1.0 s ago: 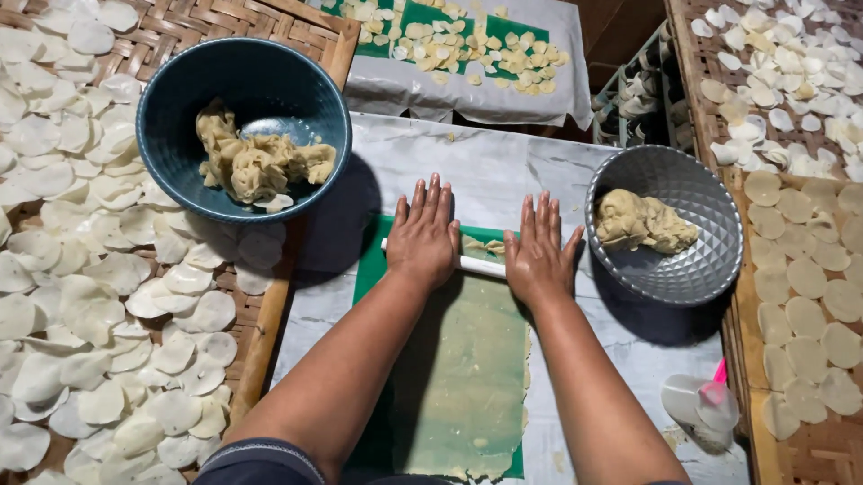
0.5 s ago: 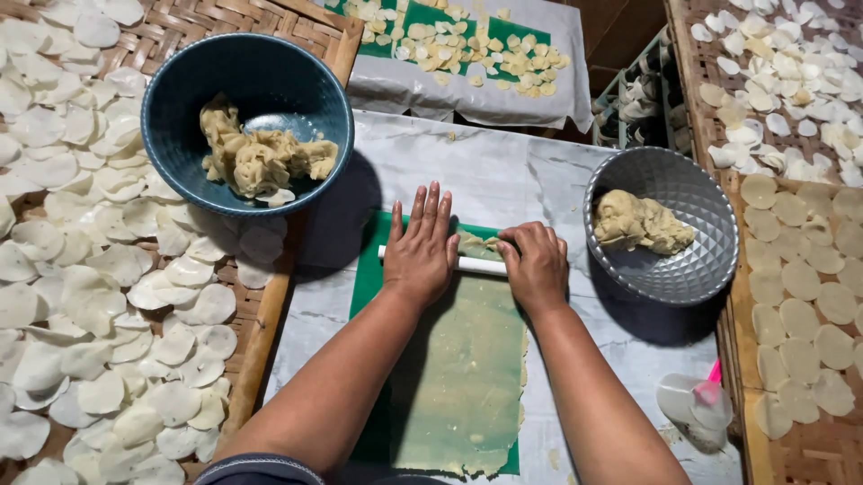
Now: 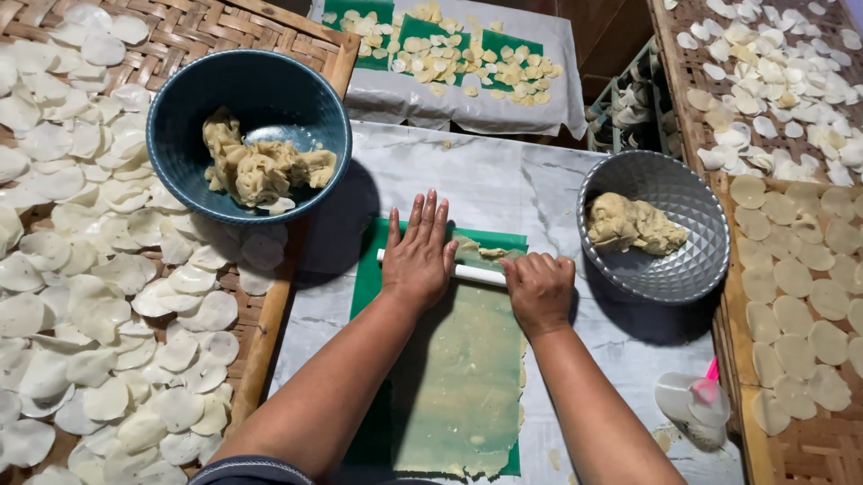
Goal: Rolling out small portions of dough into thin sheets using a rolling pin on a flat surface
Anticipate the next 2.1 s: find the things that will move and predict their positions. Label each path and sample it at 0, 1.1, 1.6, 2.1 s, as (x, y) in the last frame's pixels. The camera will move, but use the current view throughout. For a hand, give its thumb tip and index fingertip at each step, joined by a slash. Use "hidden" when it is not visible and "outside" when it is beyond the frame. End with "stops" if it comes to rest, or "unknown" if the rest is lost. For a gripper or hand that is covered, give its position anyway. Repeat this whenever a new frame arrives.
white rolling pin: (467, 271) (452, 326) (453, 390) (462, 404)
left hand: (458, 242)/(444, 203) (432, 315)/(420, 299) (418, 374)/(412, 328) (424, 367)/(408, 320)
right hand: (499, 259)/(518, 275) (506, 347)/(507, 327) (494, 388)/(510, 349) (505, 374)/(516, 333)

